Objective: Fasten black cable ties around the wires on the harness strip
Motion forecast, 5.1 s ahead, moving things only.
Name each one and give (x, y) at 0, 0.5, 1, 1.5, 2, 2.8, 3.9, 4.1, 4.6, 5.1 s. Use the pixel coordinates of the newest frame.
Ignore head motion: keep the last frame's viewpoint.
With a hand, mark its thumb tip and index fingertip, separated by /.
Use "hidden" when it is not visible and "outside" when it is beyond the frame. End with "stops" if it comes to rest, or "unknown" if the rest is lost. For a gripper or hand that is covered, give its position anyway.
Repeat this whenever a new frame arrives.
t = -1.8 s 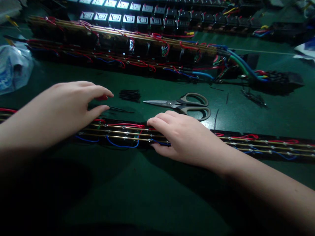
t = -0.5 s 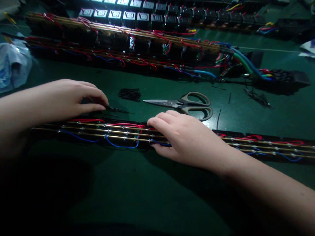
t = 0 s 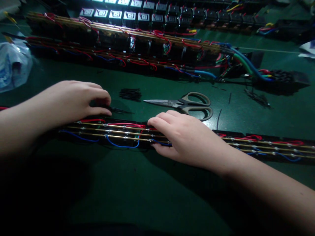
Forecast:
black cable tie: hidden hidden hidden hidden hidden (114, 102) (116, 103) (116, 102) (138, 118) (152, 129)
left hand: (110, 109)/(106, 106) (93, 103)/(104, 103) (92, 107)/(106, 104) (96, 106)/(109, 103) (99, 107)/(109, 103) (105, 104)/(107, 99) (108, 106)/(109, 103) (107, 104)/(108, 101) (126, 117)/(126, 116) (142, 123)/(145, 121)
right hand: (153, 141)/(151, 130) (154, 141)/(151, 130) (153, 141)/(151, 129) (153, 141)/(150, 129) (154, 141)/(151, 130) (154, 141)/(150, 129) (154, 140)/(151, 130) (154, 141)/(151, 130) (154, 141)/(151, 130) (147, 145)/(150, 129)

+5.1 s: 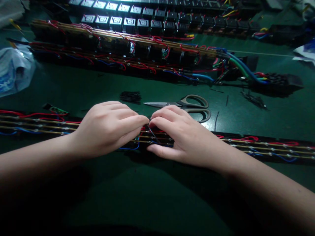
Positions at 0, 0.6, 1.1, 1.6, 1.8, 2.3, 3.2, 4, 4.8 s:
black cable tie: (152, 131) (153, 125) (154, 126) (155, 120) (156, 119) (156, 114) (157, 113) (158, 120) (162, 126)
wired harness strip with brass rails: (146, 136) (146, 136) (146, 136) (146, 136) (146, 136) (146, 136) (146, 136) (147, 137) (158, 138)
left hand: (142, 125)/(144, 123) (147, 136)/(149, 133) (146, 138)/(151, 133) (143, 126)/(148, 126) (142, 126)/(148, 126) (140, 118)/(146, 119) (138, 116)/(143, 119) (121, 137)/(122, 132) (146, 132)/(144, 129)
right hand: (147, 147)/(149, 130) (157, 126)/(153, 123) (157, 125)/(152, 126) (158, 117)/(160, 120) (159, 113)/(162, 120) (164, 112)/(165, 116) (169, 107)/(170, 113) (169, 112)/(167, 118) (170, 117)/(172, 127)

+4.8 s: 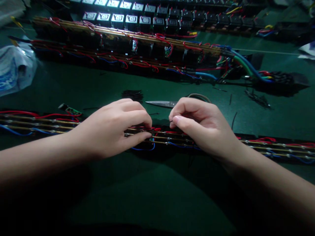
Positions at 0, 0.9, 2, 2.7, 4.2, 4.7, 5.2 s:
black cable tie: (165, 125) (164, 127) (164, 128) (158, 135) (157, 137) stops
right hand: (173, 117)/(175, 126) (166, 115)/(170, 126) (169, 121)/(166, 124) (162, 135)/(163, 139) (161, 138)/(161, 142) stops

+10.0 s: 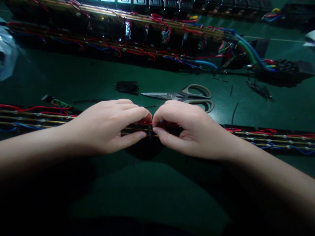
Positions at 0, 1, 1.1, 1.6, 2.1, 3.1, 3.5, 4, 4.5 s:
black cable tie: (152, 128) (152, 128) (152, 128) (152, 128) (151, 128) (151, 129) (151, 128) (152, 128) (156, 135)
right hand: (155, 127)/(156, 132) (156, 127)/(157, 134) (156, 128)/(157, 133) (156, 127)/(156, 133) (156, 128)/(156, 132) (156, 127)/(155, 132) (156, 128)/(156, 132) (157, 127)/(156, 132) (158, 136)/(156, 138)

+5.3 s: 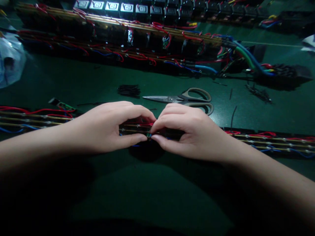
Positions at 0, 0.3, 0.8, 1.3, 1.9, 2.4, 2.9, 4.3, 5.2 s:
left hand: (143, 133)/(152, 124) (143, 123)/(151, 118) (142, 118)/(145, 118) (141, 116)/(145, 119) (142, 118)/(143, 118) (141, 120)/(144, 122) (141, 121)/(145, 125) (142, 124)/(146, 126) (141, 125)/(145, 127)
right hand: (155, 134)/(151, 136) (156, 133)/(158, 137) (158, 130)/(160, 136) (156, 132)/(157, 135) stops

